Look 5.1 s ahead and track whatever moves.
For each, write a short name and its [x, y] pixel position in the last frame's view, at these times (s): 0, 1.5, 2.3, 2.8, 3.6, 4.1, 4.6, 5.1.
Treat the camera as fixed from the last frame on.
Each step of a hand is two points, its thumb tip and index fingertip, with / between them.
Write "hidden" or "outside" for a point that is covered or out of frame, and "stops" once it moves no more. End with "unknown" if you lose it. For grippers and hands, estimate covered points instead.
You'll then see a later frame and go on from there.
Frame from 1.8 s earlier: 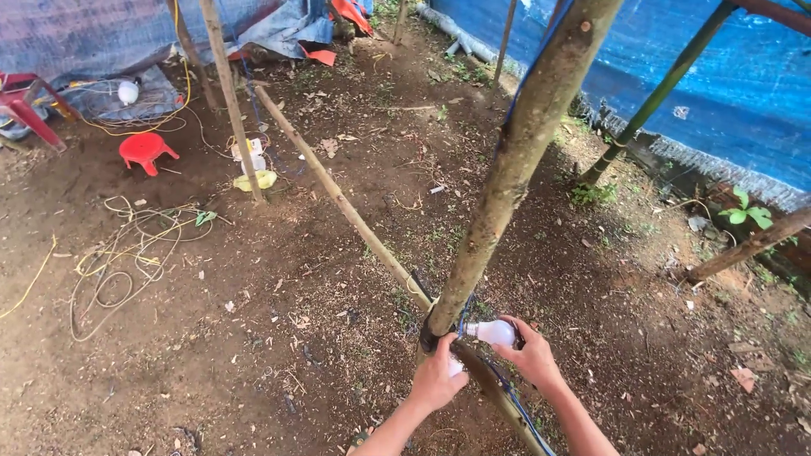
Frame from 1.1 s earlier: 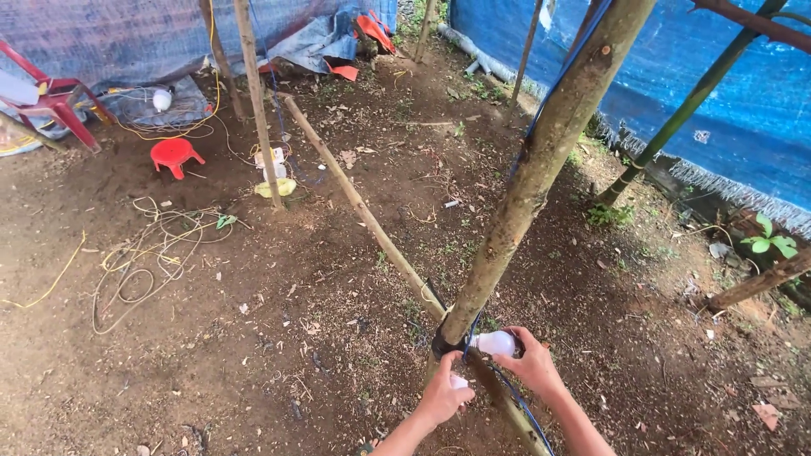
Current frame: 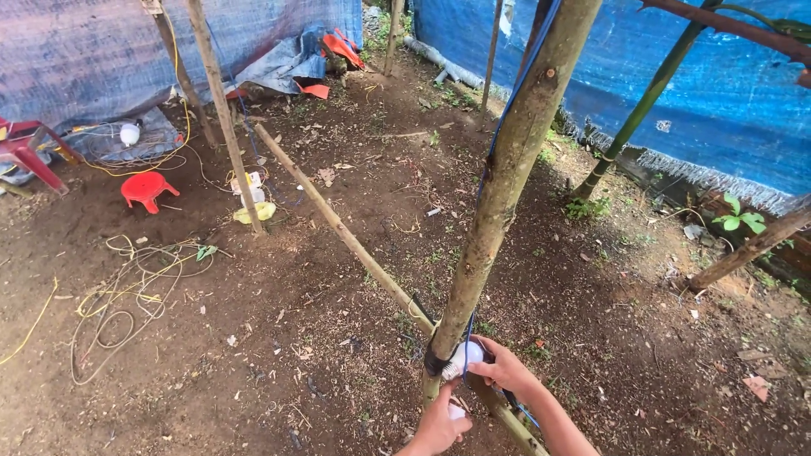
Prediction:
white light bulb: [465, 357] [485, 382] stops
white lamp socket: [455, 410] outside outside outside outside outside hidden hidden
blue electrical wire: [468, 345] [468, 345] outside outside outside outside outside outside
black-handled screwdriver: [518, 405] hidden hidden outside outside outside hidden hidden
left hand: [470, 423]/[458, 383] outside outside outside outside outside outside outside
right hand: [465, 366]/[468, 339] outside outside outside outside outside outside outside

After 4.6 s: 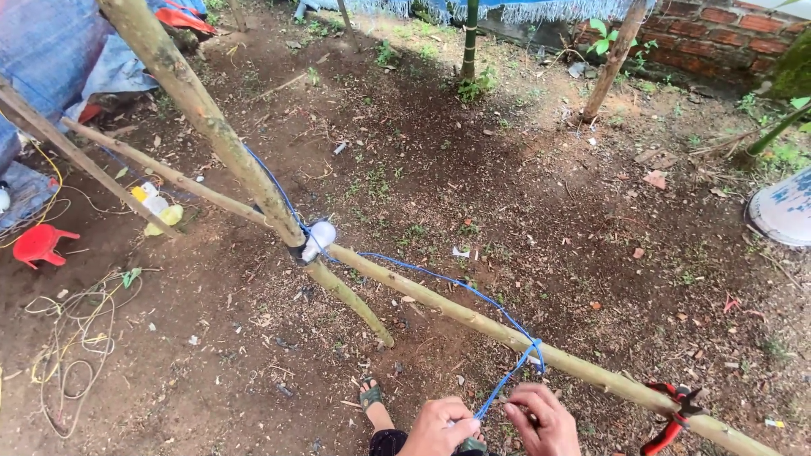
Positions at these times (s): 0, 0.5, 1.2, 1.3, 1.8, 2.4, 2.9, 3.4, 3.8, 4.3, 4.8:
white lamp socket: hidden hidden [458, 420] [459, 417] [467, 407] [476, 409] [484, 405] [480, 403] [482, 403] [462, 395] [460, 395]
blue electrical wire: [463, 285] [465, 293] [462, 293] [463, 293] [468, 298] [470, 298] [469, 295] [471, 304] stops
black-handled screwdriver: hidden hidden [516, 412] [517, 412] [520, 412] [521, 414] [526, 414] [537, 411] hidden hidden hidden
left hand: [476, 423]/[479, 436] [475, 431]/[478, 431] [467, 431]/[448, 379] [473, 429]/[452, 381] [481, 424]/[468, 371] [481, 417]/[488, 388] [487, 419]/[489, 375] [488, 420]/[495, 381] [481, 415]/[490, 379] [492, 414]/[475, 392] [489, 405]/[473, 394]
right hand: [506, 408]/[508, 404] [483, 424]/[492, 420] [493, 413]/[499, 413] [493, 413]/[500, 414] [495, 413]/[499, 413] [490, 416]/[493, 403] [500, 410]/[495, 404] [519, 424]/[511, 407] [514, 407]/[512, 406] [498, 407]/[499, 417] [494, 409]/[497, 418]

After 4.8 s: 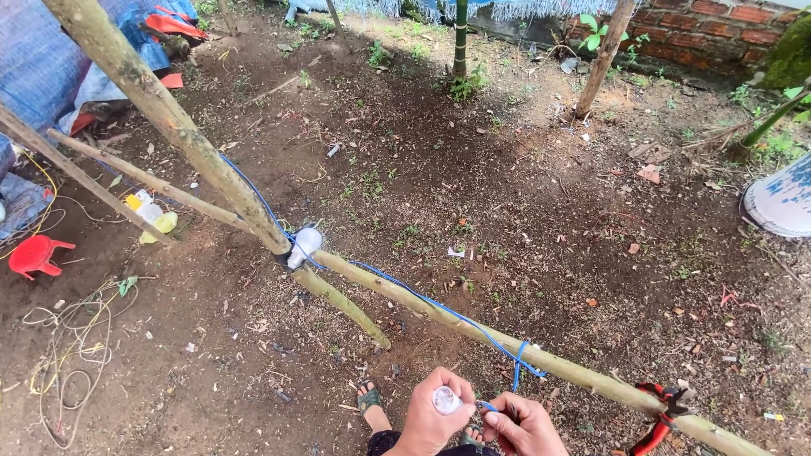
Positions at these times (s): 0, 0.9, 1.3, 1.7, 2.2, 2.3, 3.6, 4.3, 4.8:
white lamp socket: [446, 400] [452, 412] [456, 413] [456, 414] stops
left hand: [475, 409]/[459, 399] [462, 434]/[459, 394] [463, 431]/[461, 398] [460, 429]/[463, 397] [463, 429]/[465, 397] [463, 430]/[465, 399] [461, 437]/[468, 403] [467, 428]/[468, 402] [473, 426]/[467, 401]

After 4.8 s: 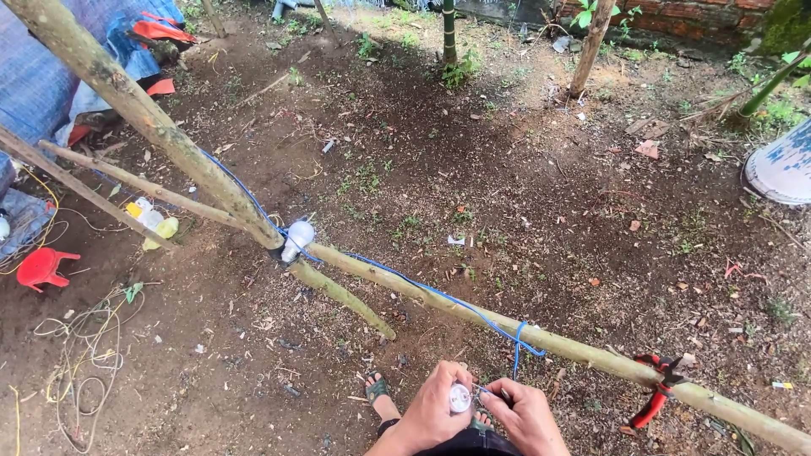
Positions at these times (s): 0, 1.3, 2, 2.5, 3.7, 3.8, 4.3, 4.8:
left hand: [470, 408]/[463, 384] [461, 395]/[472, 385] [461, 402]/[476, 387] [468, 412]/[473, 388] [477, 414]/[481, 359] [480, 416]/[483, 353] [474, 400]/[478, 372] [487, 397]/[485, 397]
right hand: [483, 396]/[489, 405] [481, 397]/[484, 396] [485, 396]/[486, 395] [485, 398]/[481, 390] [483, 391]/[488, 393] [484, 392]/[489, 394] [486, 398]/[489, 398] [492, 397]/[500, 405]

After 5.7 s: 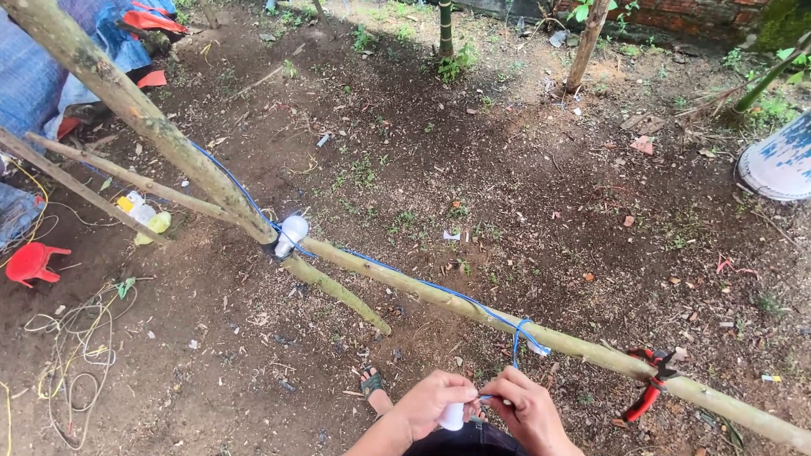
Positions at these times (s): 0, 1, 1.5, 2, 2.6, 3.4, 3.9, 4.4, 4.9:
white lamp socket: [452, 415] [454, 420] [454, 407] [454, 394] [451, 409] [444, 396] [460, 393] stops
black-handled screwdriver: [506, 403] [506, 399] [526, 434] [530, 434] [509, 393] [535, 438] [520, 419] [507, 401] [504, 403]
left hand: [478, 396]/[475, 403] [480, 392]/[477, 408] [479, 387]/[472, 392] [480, 391]/[477, 394] [476, 388]/[473, 393] [442, 368]/[446, 363] [473, 416]/[472, 371] [462, 412]/[466, 379] [463, 406]/[474, 378]

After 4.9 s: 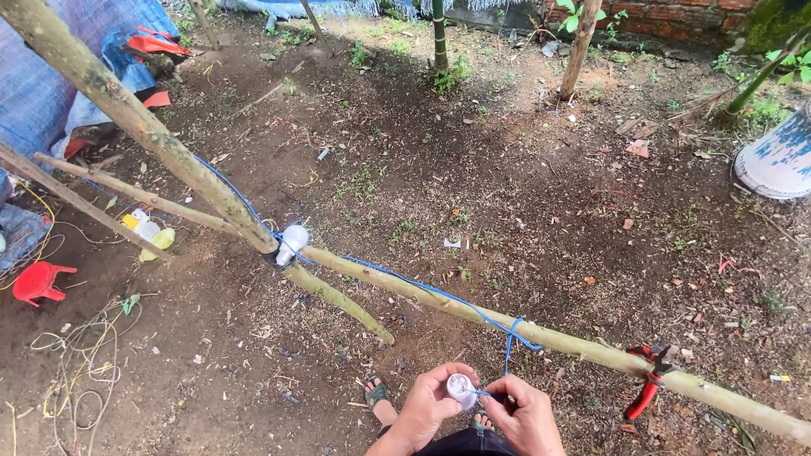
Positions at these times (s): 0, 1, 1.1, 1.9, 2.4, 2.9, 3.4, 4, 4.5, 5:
white lamp socket: [461, 390] [463, 392] [464, 393] [452, 391] [448, 395] [444, 387] [455, 387] stops
left hand: [465, 407]/[474, 379] [460, 410]/[478, 369] [460, 413]/[480, 371] [475, 408]/[467, 390] [479, 401]/[463, 394] [475, 393]/[457, 382] [480, 403]/[466, 384] [481, 403]/[465, 383] [473, 401]/[459, 379] [472, 402]/[458, 378]

